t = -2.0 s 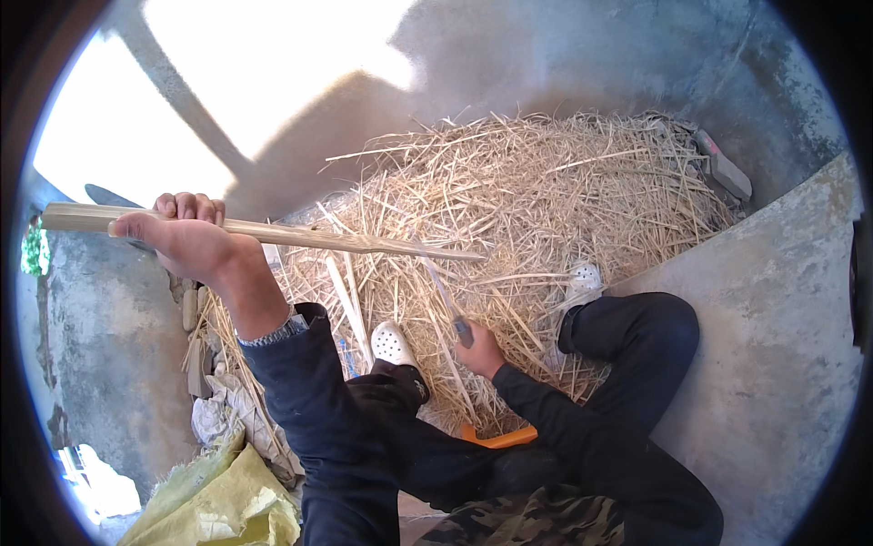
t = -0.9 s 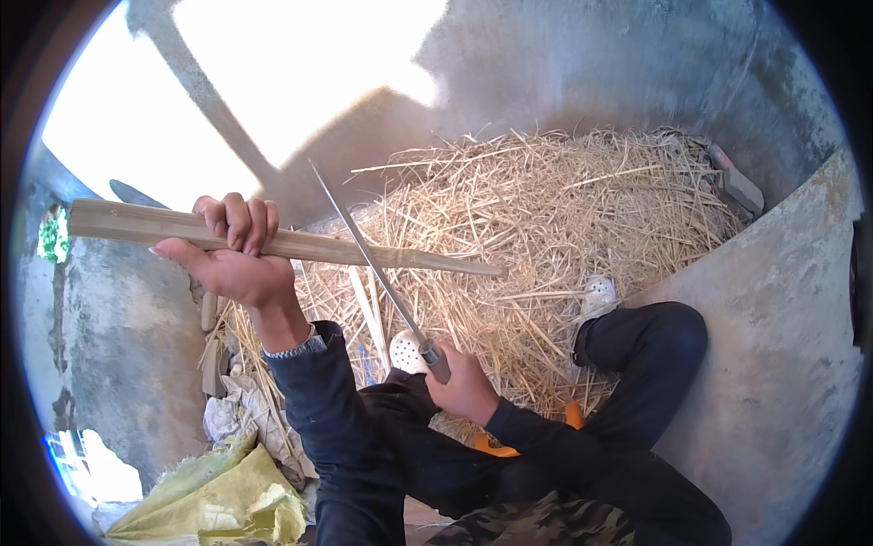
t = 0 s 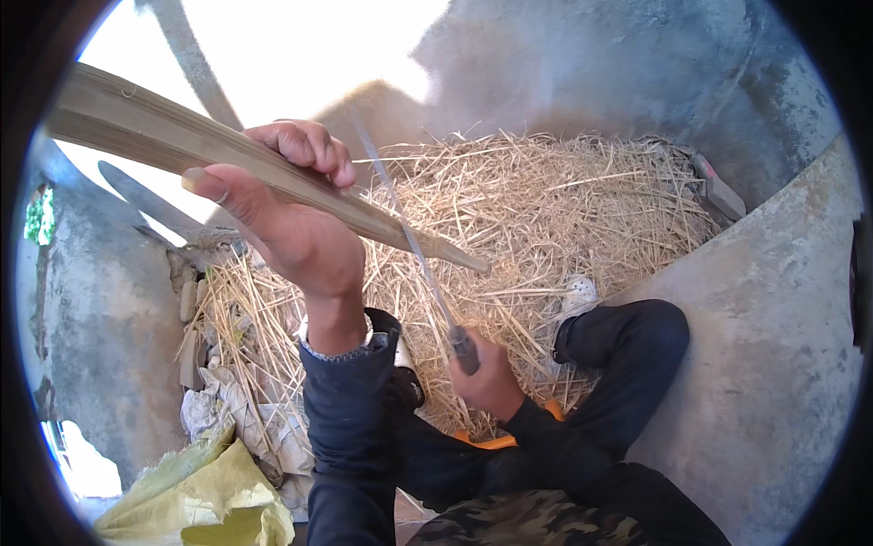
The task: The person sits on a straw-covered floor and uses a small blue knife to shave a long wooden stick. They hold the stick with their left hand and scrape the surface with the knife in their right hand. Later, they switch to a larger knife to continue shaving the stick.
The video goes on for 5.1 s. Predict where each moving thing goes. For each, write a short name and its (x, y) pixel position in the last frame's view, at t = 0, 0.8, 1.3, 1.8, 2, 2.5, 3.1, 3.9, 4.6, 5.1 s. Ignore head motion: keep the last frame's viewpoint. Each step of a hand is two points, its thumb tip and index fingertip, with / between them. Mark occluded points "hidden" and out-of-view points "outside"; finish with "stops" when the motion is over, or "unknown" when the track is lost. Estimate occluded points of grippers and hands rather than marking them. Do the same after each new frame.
long bamboo stick: (307, 188) (384, 143) (459, 130) (401, 177) (363, 192) (370, 164) (341, 155) (356, 176) (347, 166) (339, 179)
long knife with grey handle: (420, 257) (473, 261) (513, 305) (470, 270) (387, 260) (403, 248) (430, 262) (465, 266) (460, 263) (479, 280)
right hand: (457, 362)/(457, 348) (495, 382)/(498, 373) (523, 392)/(523, 376) (479, 364)/(478, 349) (464, 381)/(464, 363) (463, 360)/(461, 345) (453, 341)/(453, 327) (478, 341)/(481, 336) (477, 340)/(478, 331) (490, 331)/(494, 324)

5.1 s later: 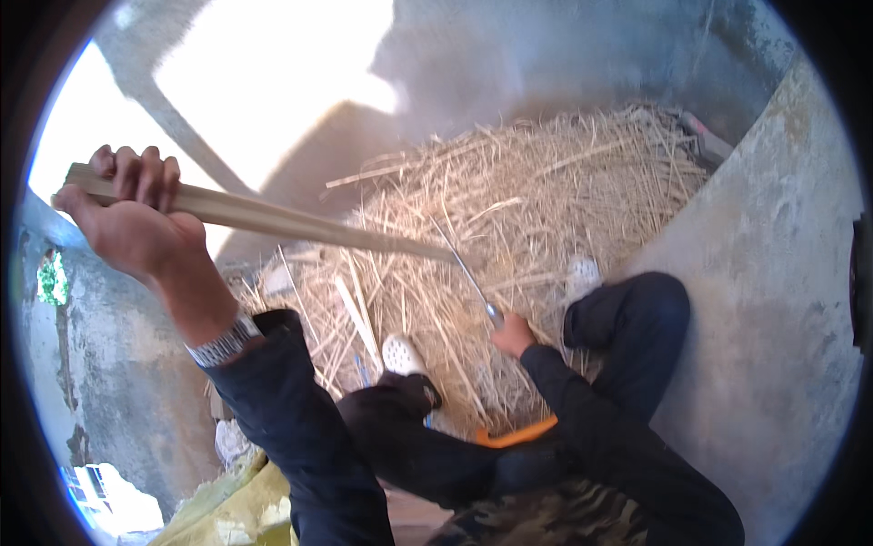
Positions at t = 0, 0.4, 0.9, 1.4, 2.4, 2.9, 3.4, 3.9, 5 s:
long bamboo stick: (273, 221) (275, 241) (287, 238) (285, 252) (297, 198) (234, 237) (241, 270) (253, 264) (254, 270)
long knife with grey handle: (471, 277) (456, 272) (483, 271) (479, 275) (493, 295) (469, 302) (465, 294) (488, 318) (482, 295)
left hand: (56, 206)/(111, 162) (57, 246)/(96, 223) (63, 250)/(94, 236) (73, 240)/(98, 237) (86, 150)/(128, 127) unknown
right hand: (489, 327)/(494, 319) (468, 326)/(469, 322) (483, 329)/(485, 325) (487, 329)/(489, 325) (489, 341)/(494, 335) (484, 348)/(486, 353) (488, 348)/(493, 337) (500, 353)/(504, 357) (495, 339)/(497, 341)

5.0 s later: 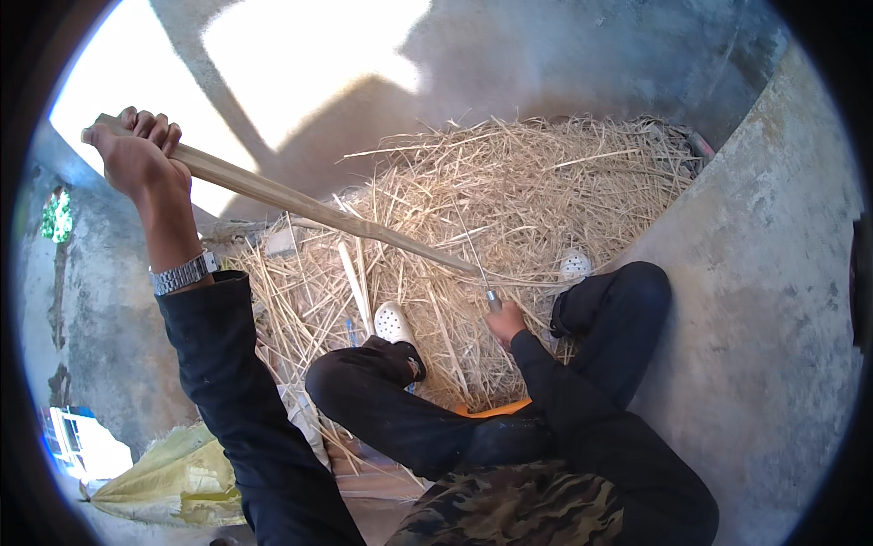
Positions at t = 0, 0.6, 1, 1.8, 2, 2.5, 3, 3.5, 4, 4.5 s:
long bamboo stick: (286, 199) (291, 229) (296, 226) (279, 222) (288, 213) (292, 219) (283, 205) (299, 205) (308, 209) (306, 214)
long knife with grey handle: (483, 273) (406, 258) (373, 247) (327, 265) (404, 247) (412, 254) (421, 255) (431, 256) (452, 264) (455, 264)
left hand: (90, 142)/(140, 115) (69, 190)/(114, 161) (72, 171)/(113, 153) (60, 183)/(113, 147) (89, 165)/(133, 139) (88, 171)/(125, 155) (76, 163)/(125, 121) (90, 114)/(130, 106) (80, 123)/(126, 106) (77, 148)/(118, 139)
right hand: (489, 317)/(491, 319) (434, 325)/(438, 320) (418, 324)/(420, 318) (398, 349)/(396, 337) (437, 328)/(436, 321) (444, 332)/(447, 329) (447, 335)/(448, 327) (453, 327)/(454, 323) (474, 330)/(475, 328) (460, 319)/(459, 313)

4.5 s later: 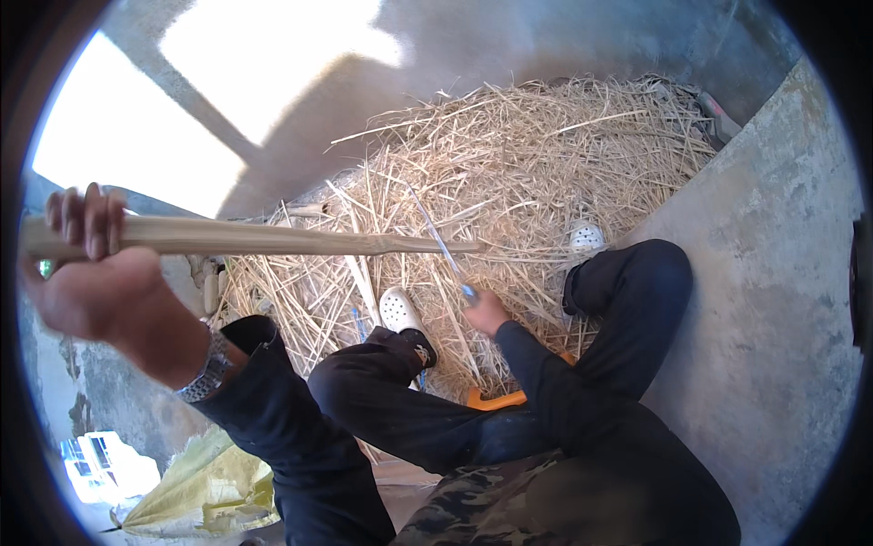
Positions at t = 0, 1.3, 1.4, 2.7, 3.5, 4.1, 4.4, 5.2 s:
long bamboo stick: (256, 240) (263, 267) (261, 270) (249, 273) (258, 268) (255, 264) (253, 254) (232, 278)
long knife with grey handle: (445, 250) (403, 254) (385, 258) (391, 260) (435, 264) (373, 277) (393, 262) (383, 282)
right hand: (456, 308)/(454, 300) (454, 316)/(457, 313) (443, 319)/(446, 315) (437, 328)/(441, 326) (455, 320)/(459, 318) (416, 337)/(416, 331) (441, 325)/(449, 326) (451, 355)/(457, 353)

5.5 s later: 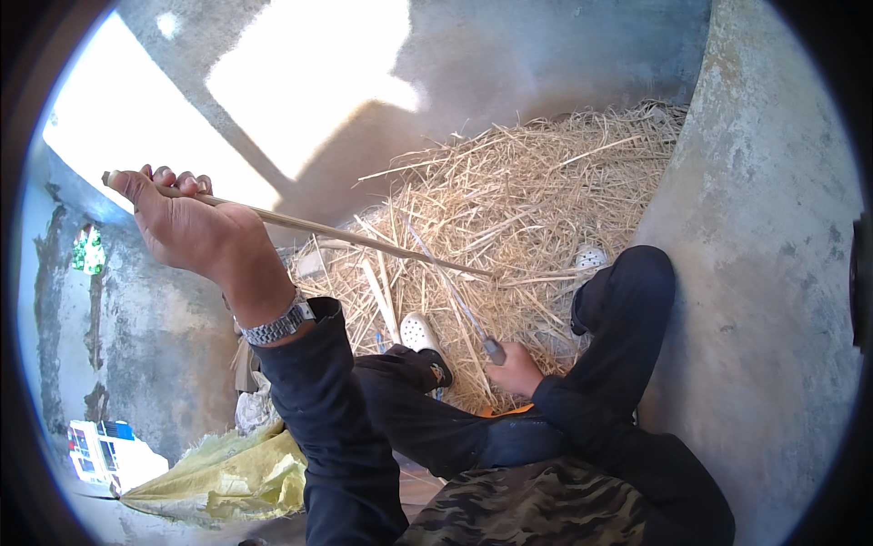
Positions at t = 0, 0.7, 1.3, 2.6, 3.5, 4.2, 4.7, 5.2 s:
long bamboo stick: (300, 224) (290, 247) (278, 267) (283, 303) (283, 228) (291, 257) (294, 252) (297, 253)
long knife with grey handle: (456, 296) (452, 292) (482, 301) (374, 275) (371, 220) (407, 266) (425, 265) (478, 293)
left hand: (114, 193)/(150, 175) (113, 229)/(140, 215) (106, 264)/(131, 251) (115, 314)/(132, 300) (114, 195)/(144, 186) (120, 232)/(138, 233) (125, 230)/(143, 229) (135, 222)/(142, 231)
right hand: (487, 366)/(494, 366) (473, 353)/(475, 352) (485, 334)/(487, 336) (428, 337)/(431, 334) (429, 309)/(437, 305) (444, 338)/(449, 336) (456, 333)/(460, 328) (491, 342)/(493, 340)

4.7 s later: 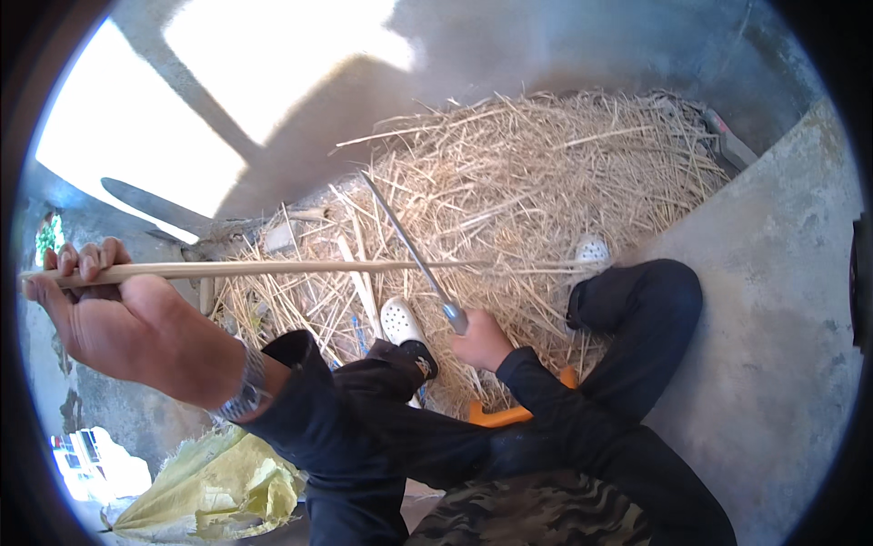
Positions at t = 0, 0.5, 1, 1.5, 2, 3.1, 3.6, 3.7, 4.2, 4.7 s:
long bamboo stick: (259, 268) (263, 261) (268, 295) (282, 296) (281, 289) (276, 333) (259, 356) (250, 359) (279, 371) (232, 377)
long knife with grey handle: (416, 255) (469, 281) (383, 266) (375, 275) (365, 269) (342, 297) (309, 319) (385, 308) (315, 306) (446, 317)
left hand: (38, 279)/(58, 269) (53, 252)/(62, 264) (52, 323)/(67, 317) (55, 320)/(59, 329) (45, 308)/(51, 306) (66, 399)/(84, 382) (79, 428)/(99, 412) (76, 433)/(95, 413) (100, 473)/(100, 454) unknown
right hand: (453, 336)/(456, 328) (483, 336)/(484, 333) (427, 344)/(430, 339) (433, 349)/(431, 338) (438, 341)/(438, 334) (421, 363)/(416, 349) (410, 386)/(411, 377) (429, 361)/(432, 356) (413, 380)/(418, 374) (496, 397)/(501, 395)

